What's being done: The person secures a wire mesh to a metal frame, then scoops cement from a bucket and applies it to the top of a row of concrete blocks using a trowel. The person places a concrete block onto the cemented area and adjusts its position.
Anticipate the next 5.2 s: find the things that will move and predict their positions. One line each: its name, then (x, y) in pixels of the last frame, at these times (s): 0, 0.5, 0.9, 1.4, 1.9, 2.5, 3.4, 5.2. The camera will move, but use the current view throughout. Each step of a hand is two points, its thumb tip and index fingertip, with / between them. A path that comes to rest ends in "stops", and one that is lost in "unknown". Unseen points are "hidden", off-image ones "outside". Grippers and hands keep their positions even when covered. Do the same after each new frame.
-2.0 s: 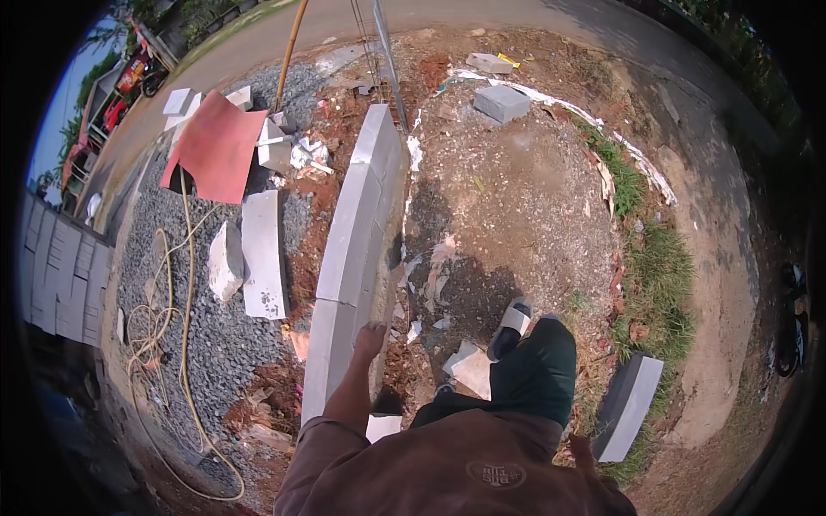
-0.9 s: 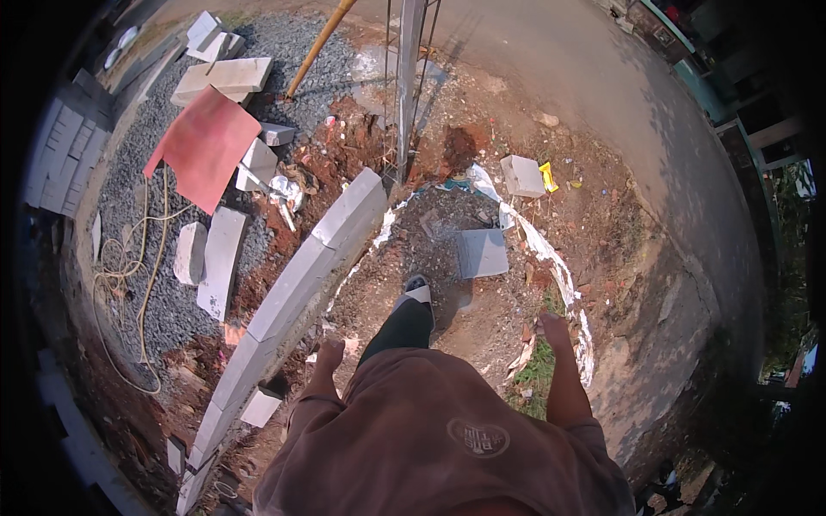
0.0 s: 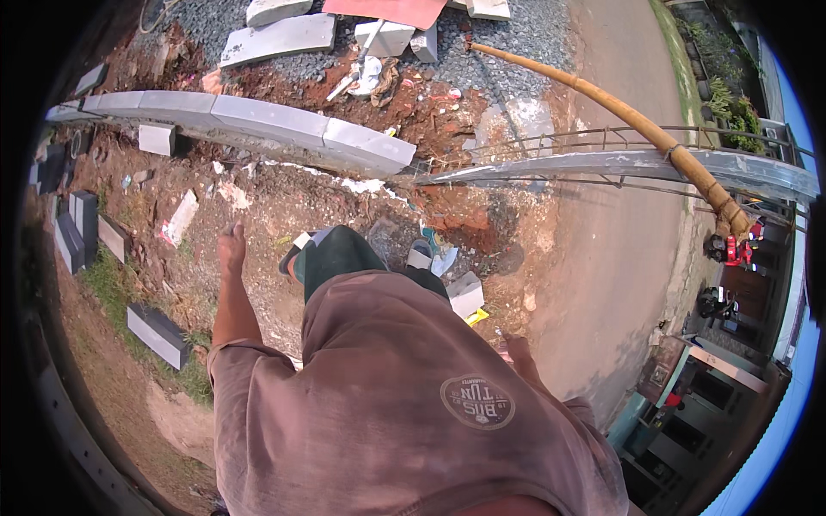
thin yellow string line: hidden hidden hidden (434, 158) (442, 163) (441, 161) (444, 167) (428, 194)
left hand: (246, 222)/(247, 227) (364, 265)/(358, 265) (372, 200)/(367, 200) (435, 158)/(434, 158) (443, 163)/(441, 167) (443, 161)/(440, 162) (447, 169)/(440, 168) (426, 198)/(426, 194)
right hand: (510, 331)/(508, 333) (505, 251)/(505, 253) (457, 213)/(456, 214) (450, 181)/(450, 179) (447, 175)/(447, 168) (449, 173)/(448, 166) (443, 176)/(442, 170) (437, 188)/(434, 189)

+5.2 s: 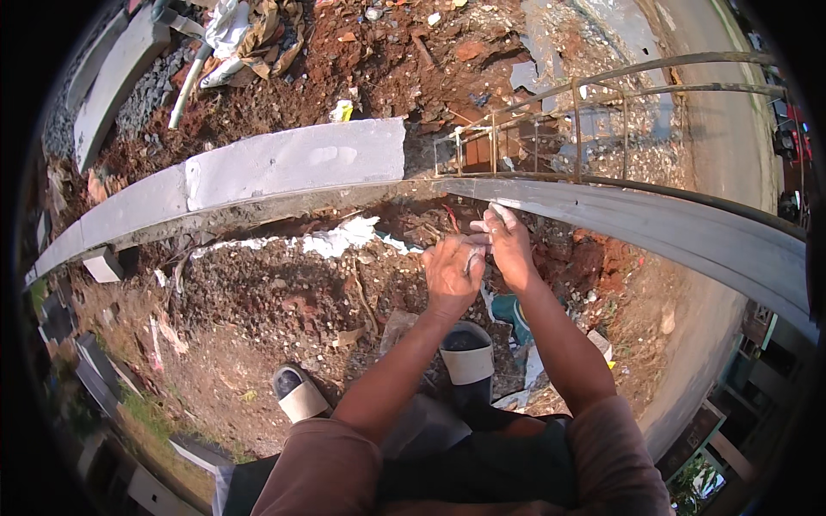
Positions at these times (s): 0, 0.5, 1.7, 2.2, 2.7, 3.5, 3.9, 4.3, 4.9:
thin yellow string line: (475, 237) (424, 175) (396, 163) (401, 156) (405, 148) (458, 163) (460, 162) (455, 164) (452, 170)
left hand: (475, 255)/(472, 244) (442, 225)/(425, 208) (417, 175)/(355, 121) (436, 167)/(373, 122) (450, 163)/(380, 121) (554, 220)/(535, 166) (555, 222)/(535, 168) (554, 219)/(537, 165) (498, 218)/(494, 169)
right hand: (491, 212)/(485, 211) (540, 201)/(544, 196) (612, 198)/(606, 198) (616, 205)/(608, 201) (621, 204)/(614, 196) (602, 207)/(599, 200) (606, 210)/(602, 202) (587, 251)/(580, 246) (514, 210)/(498, 214)

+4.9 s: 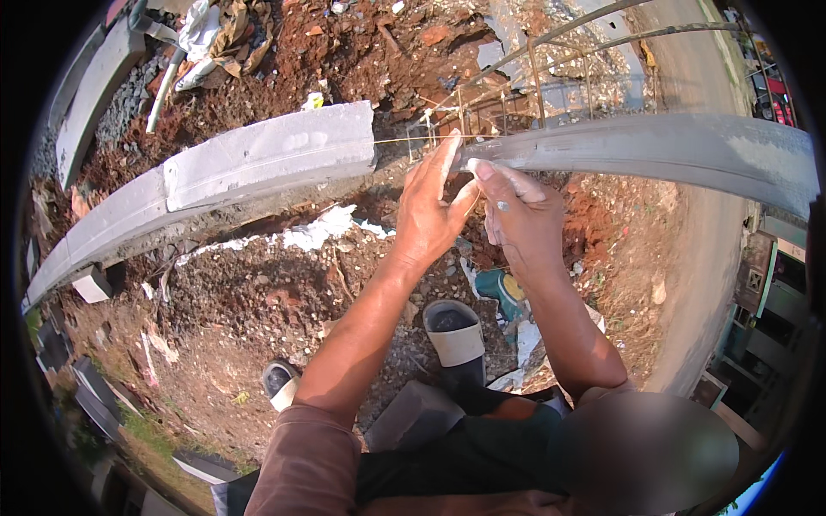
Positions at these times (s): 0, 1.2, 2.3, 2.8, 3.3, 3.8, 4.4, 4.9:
thin yellow string line: (419, 138) (391, 146) (390, 140) (387, 141) (396, 140) (391, 141) (399, 133) hidden
left hand: (471, 184)/(461, 134) (549, 104)/(534, 98) (546, 109)/(533, 102) (542, 104)/(510, 101) (551, 104)/(515, 93) (552, 110)/(506, 100) (546, 102)/(521, 81) (362, 88)/(335, 97)
right hand: (483, 168)/(469, 177) (629, 170)/(625, 164) (560, 83)/(560, 85) (541, 86)/(549, 85) (573, 73)/(555, 76) (584, 43)/(552, 50) (626, 187)/(614, 185) (553, 308)/(547, 313)

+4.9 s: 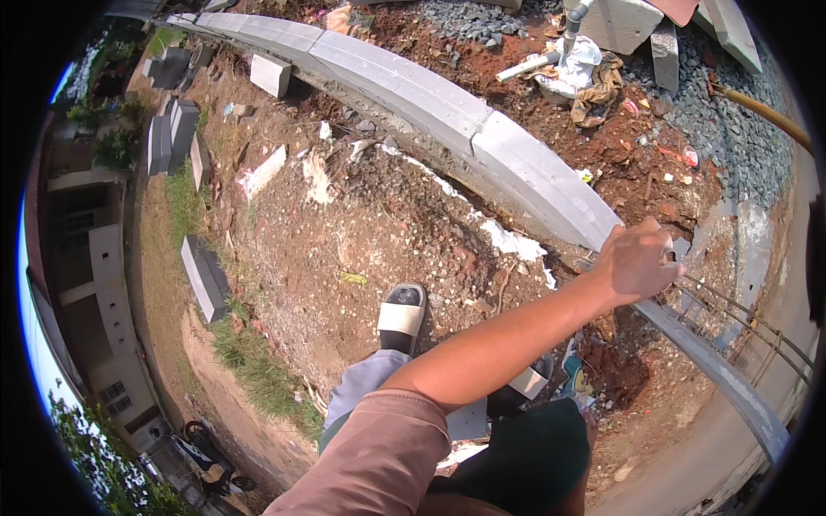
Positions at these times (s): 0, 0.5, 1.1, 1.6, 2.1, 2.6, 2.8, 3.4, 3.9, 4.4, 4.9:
left hand: (670, 276)/(654, 255) (280, 451)/(286, 456) (217, 450)/(231, 457) (265, 459)/(280, 466) (201, 439)/(209, 446) (203, 385)/(211, 394) (203, 358)/(209, 366) (176, 257)/(183, 260) (158, 210)/(161, 214) (130, 131)/(133, 134) (164, 161)/(165, 163)
right hand: (590, 408)/(582, 409) (614, 431)/(609, 436) (266, 224)/(303, 235) (200, 107)/(220, 102) (197, 179)/(212, 177) (162, 111)/(170, 109) (176, 105)/(185, 101) (218, 80)/(227, 79) (178, 63)/(184, 62) (196, 93)/(199, 95) (179, 46)/(183, 46)

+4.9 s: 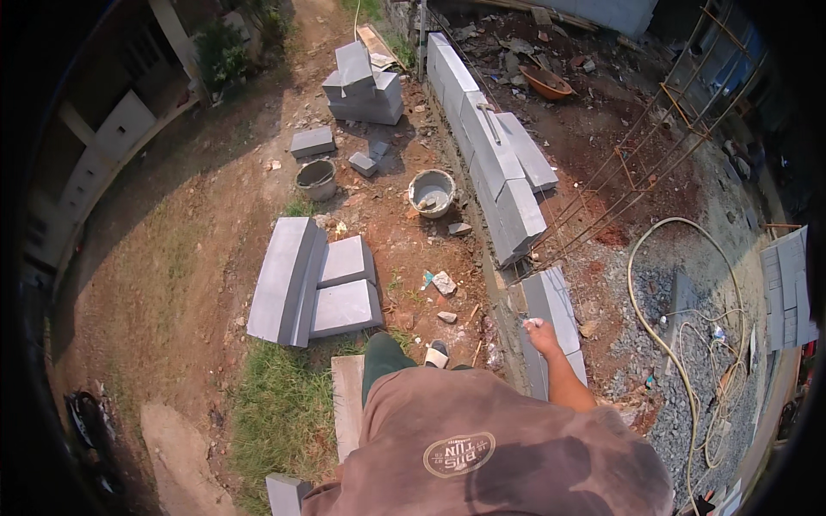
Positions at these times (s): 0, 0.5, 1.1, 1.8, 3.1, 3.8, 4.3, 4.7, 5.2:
left hand: (348, 448)/(350, 456) (323, 298)/(322, 306) (301, 240)/(302, 250) (316, 249)/(319, 258) (320, 128)/(321, 135) (311, 114)/(307, 121) (335, 107)/(332, 112) (326, 105)/(320, 111) (319, 113)/(312, 120)
right hand: (525, 326)/(526, 331) (534, 364)/(534, 371) (480, 250)/(481, 256) (467, 179)/(471, 184) (457, 146)/(460, 153) (371, 213)/(370, 219) (418, 184)/(419, 192) (487, 136)/(496, 136) (493, 148)/(500, 147)

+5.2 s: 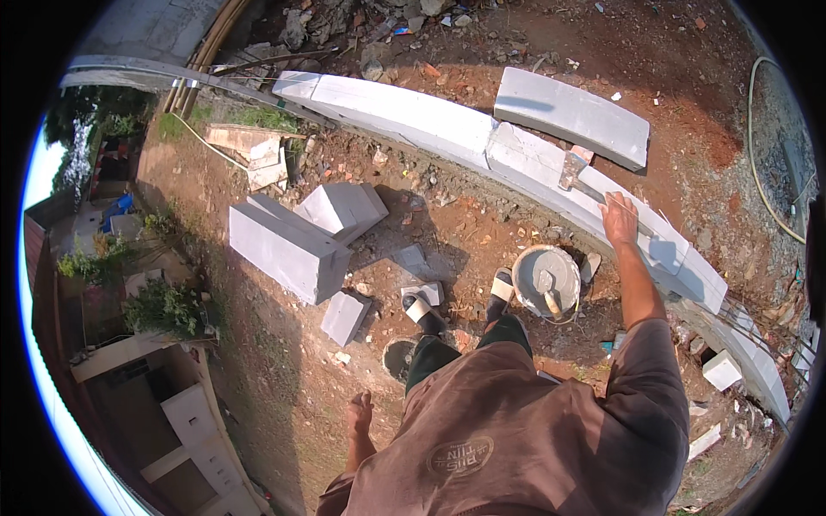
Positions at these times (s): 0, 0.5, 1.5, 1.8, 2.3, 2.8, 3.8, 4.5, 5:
metal-headed hatchet hammer: (596, 196) (638, 228) stops
left hand: (366, 392)/(366, 394) (366, 369)/(365, 374) (795, 372)/(807, 327) (552, 233)/(559, 191) (341, 271)/(344, 259) (348, 272)/(354, 245) (361, 267)/(353, 254) (370, 298)/(358, 292) (382, 319)/(372, 316)
right hand: (603, 209)/(609, 195) (644, 240)/(653, 227) (590, 298)/(591, 296) (571, 304)/(573, 304) (558, 270)/(556, 281) (560, 291)/(564, 296) (554, 308)/(553, 313) (565, 323)/(570, 335) (563, 280)/(555, 288)

